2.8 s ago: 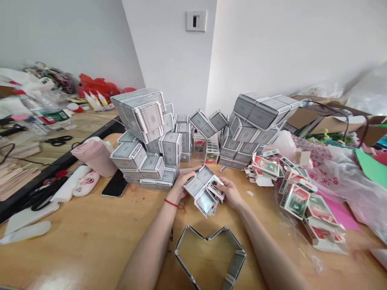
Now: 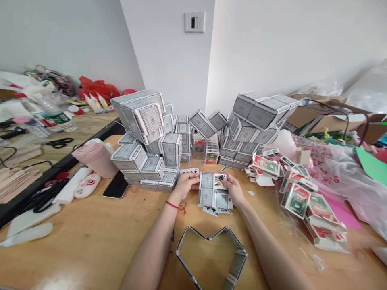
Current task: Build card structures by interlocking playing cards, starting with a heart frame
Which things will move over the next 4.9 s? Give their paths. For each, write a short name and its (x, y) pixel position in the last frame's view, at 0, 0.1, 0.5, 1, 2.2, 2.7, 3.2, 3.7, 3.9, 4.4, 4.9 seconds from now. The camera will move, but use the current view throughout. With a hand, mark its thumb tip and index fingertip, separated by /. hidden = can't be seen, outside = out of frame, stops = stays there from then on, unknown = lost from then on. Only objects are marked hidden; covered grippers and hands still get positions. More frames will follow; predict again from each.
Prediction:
interlocked playing card panel: (214, 193) (214, 193) (214, 193) (214, 194) (217, 202) (210, 201) stops
left hand: (202, 180)/(205, 177) (202, 180)/(205, 177) (203, 181)/(205, 178) (203, 182)/(205, 178) (210, 179)/(208, 179) (208, 177)/(206, 179) (213, 196)/(212, 176) (210, 193)/(209, 181) (209, 193)/(209, 181) (210, 193)/(210, 183) (213, 186)/(212, 180)
right hand: (220, 178)/(221, 181) (220, 178)/(220, 181) (217, 180)/(218, 185) (216, 180)/(218, 186) (217, 185)/(213, 185) (211, 185)/(209, 190) (213, 183)/(215, 191) (212, 184)/(212, 190) (211, 189)/(213, 191) (210, 187)/(213, 190) (212, 181)/(217, 190)

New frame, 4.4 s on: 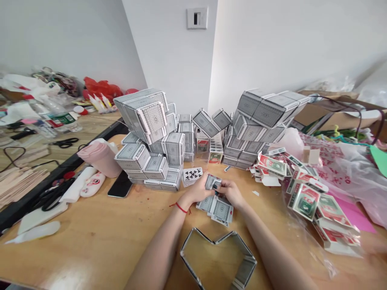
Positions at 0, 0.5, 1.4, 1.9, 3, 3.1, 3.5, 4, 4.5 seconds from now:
interlocked playing card panel: (215, 202) (216, 201) (230, 186) (224, 188) (219, 193) stops
single clubs playing card: hidden hidden (218, 206) (216, 207) (198, 171) stops
left hand: (214, 193)/(213, 183) (217, 186)/(216, 180) (216, 219)/(218, 193) (217, 203)/(218, 191) (194, 167)/(193, 169) stops
right hand: (213, 187)/(217, 190) (216, 181)/(220, 190) (234, 172)/(230, 174) (230, 175)/(228, 178) (223, 178)/(224, 185) stops

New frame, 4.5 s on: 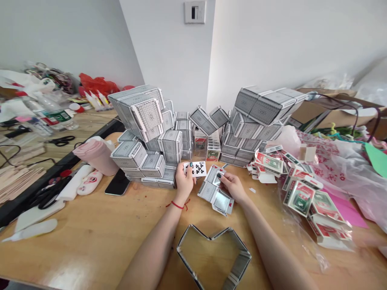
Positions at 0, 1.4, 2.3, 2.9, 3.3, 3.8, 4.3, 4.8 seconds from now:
single clubs playing card: (195, 169) (200, 177) (201, 177) (205, 178) stops
left hand: (191, 166)/(190, 167) (197, 171)/(198, 172) (201, 173)/(200, 177) (206, 176)/(205, 179) (207, 176)/(205, 180) (204, 173)/(200, 182) (204, 173)/(203, 182) (208, 174)/(205, 180)

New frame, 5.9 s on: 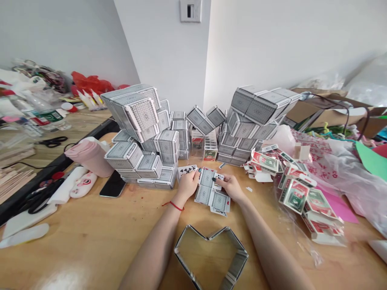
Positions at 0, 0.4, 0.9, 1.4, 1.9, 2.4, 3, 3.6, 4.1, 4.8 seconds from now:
interlocked playing card panel: (212, 193) (213, 194) (212, 193) (212, 193) (213, 193) (214, 193) (213, 193) (211, 189) (211, 193) (206, 180)
left hand: (198, 173)/(198, 181) (200, 174)/(199, 183) (200, 172)/(199, 182) (198, 172)/(197, 182) (196, 170)/(198, 180) (205, 178)/(207, 177) (206, 178)/(205, 180) (200, 171)/(198, 180) (207, 178)/(204, 183) (196, 167)/(194, 176)
right hand: (215, 180)/(217, 184) (215, 180)/(217, 187) (214, 179)/(217, 186) (214, 179)/(216, 185) (216, 179)/(218, 184) (216, 179)/(220, 185) (215, 181)/(219, 186) (221, 175)/(215, 178) (212, 180)/(213, 183) (238, 181)/(229, 179)

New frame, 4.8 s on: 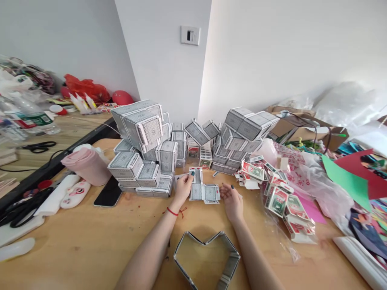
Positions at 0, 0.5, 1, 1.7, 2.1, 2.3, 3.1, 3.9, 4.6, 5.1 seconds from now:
interlocked playing card panel: (202, 188) (200, 194) (143, 237) (214, 253) (219, 233) (232, 229) (233, 222) (229, 198) (227, 203) (222, 207)
heart-shaped playing card frame: (207, 260) (204, 261) (203, 204) (203, 198) (203, 198) (203, 198) (207, 206) (206, 210) (204, 212) (203, 215)
left hand: (193, 176)/(191, 184) (190, 177)/(186, 187) (137, 208)/(140, 214) (204, 223)/(208, 217) (205, 212)/(208, 217) (205, 210)/(211, 227) (205, 193)/(202, 192) (204, 195)/(206, 191) (202, 198)/(201, 200) (200, 197)/(200, 200)
right hand: (231, 188)/(223, 186) (219, 235)/(210, 220) (218, 184)/(215, 178) (233, 226)/(218, 223) (251, 277)/(240, 214) (256, 245)/(251, 210) (231, 195)/(220, 189) (214, 186)/(207, 183) (211, 185)/(209, 188) (209, 186)/(209, 193)

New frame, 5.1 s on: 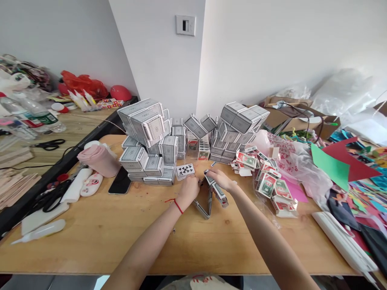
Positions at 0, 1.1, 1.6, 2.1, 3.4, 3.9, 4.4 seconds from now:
interlocked playing card panel: (216, 189) (229, 183) (229, 183) (229, 183) (225, 181) (224, 178) (202, 185)
left hand: (199, 183)/(200, 186) (192, 182)/(194, 184) (193, 183)/(192, 188) (190, 181)/(197, 178) (178, 186)/(189, 185) (190, 210)/(188, 190) (193, 208)/(192, 183)
right hand: (207, 174)/(207, 180) (206, 185)/(207, 187) (207, 185)/(206, 187) (215, 173)/(208, 173) (223, 175)/(228, 171) (222, 178)/(224, 167) (206, 196)/(193, 184)

